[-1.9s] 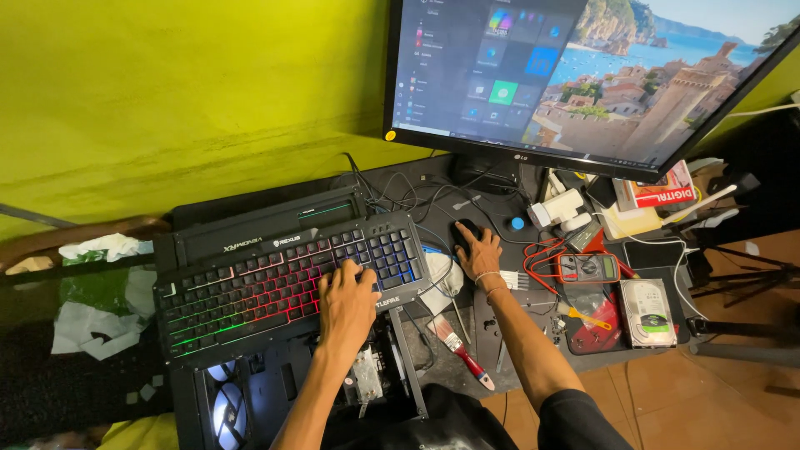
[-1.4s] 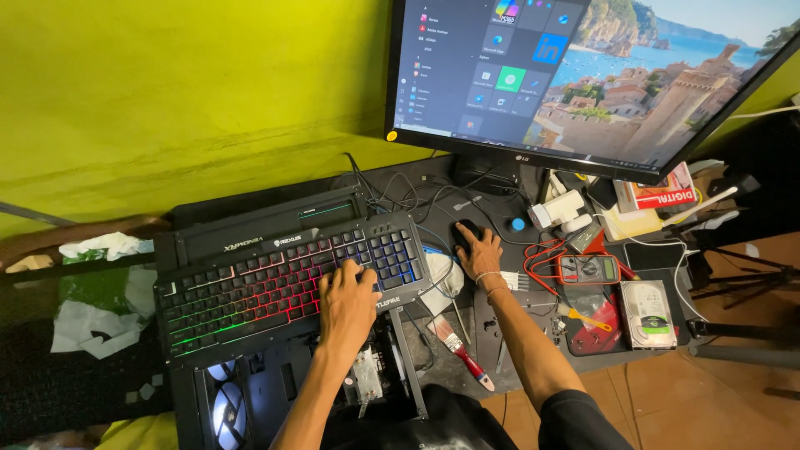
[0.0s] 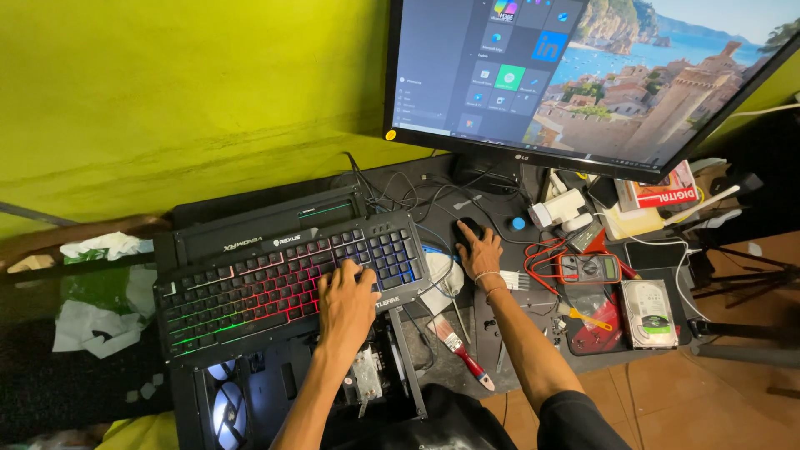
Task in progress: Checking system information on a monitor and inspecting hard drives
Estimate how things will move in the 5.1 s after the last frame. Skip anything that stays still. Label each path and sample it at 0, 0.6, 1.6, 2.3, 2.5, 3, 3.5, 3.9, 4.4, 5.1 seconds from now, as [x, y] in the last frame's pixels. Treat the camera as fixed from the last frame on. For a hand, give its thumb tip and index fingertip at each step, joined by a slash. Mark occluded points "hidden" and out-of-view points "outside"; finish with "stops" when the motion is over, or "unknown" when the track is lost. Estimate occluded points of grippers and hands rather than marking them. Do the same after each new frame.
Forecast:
left hand: [376, 297]/[369, 284] [376, 297]/[368, 285] [380, 303]/[373, 280] outside outside outside outside outside outside outside
right hand: [461, 247]/[461, 223] [459, 246]/[461, 223] [441, 290]/[447, 259] outside/[363, 440] outside outside outside outside outside outside

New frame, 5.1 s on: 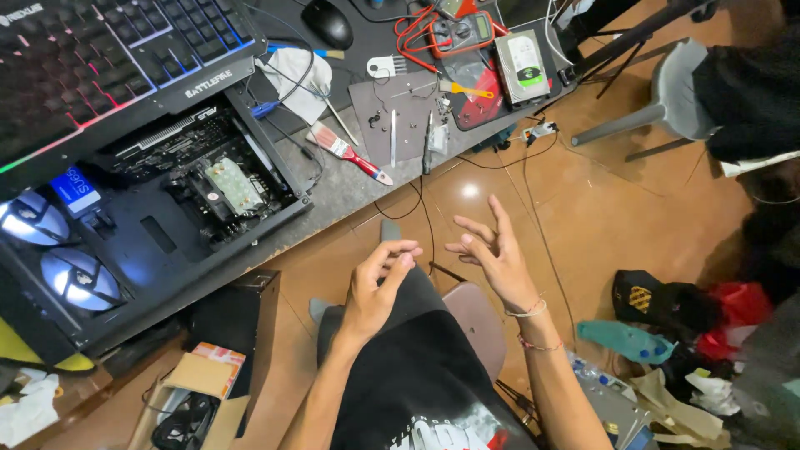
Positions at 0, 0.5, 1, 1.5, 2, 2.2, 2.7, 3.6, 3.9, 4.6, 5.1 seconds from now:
hard drive with green label: [522, 66] [522, 66] [523, 60] [513, 68] [487, 97] [481, 108] [476, 128] [448, 143] [449, 142] [454, 151] [465, 150]
hard drive with blue label: hidden hidden hidden outside outside outside [534, 42] [525, 33] [535, 17] [544, 54] [538, 65]
left hand: [411, 255]/[418, 244] [448, 130]/[451, 129] [489, 107]/[487, 107] [502, 96]/[488, 97] [523, 71]/[490, 66] [502, 74]/[483, 75] [474, 95]/[489, 104] [449, 115]/[453, 120] [415, 110]/[467, 103] [424, 115]/[474, 115] [441, 109]/[486, 117]
right hand: [467, 236]/[493, 197] [511, 114]/[544, 86] [503, 85]/[547, 38] [503, 87]/[538, 48] [518, 101]/[510, 56] [523, 60]/[520, 50] [514, 73]/[552, 39] [544, 87]/[490, 33] [568, 9]/[486, 30] [541, 55]/[531, 61] [542, 70]/[534, 71]

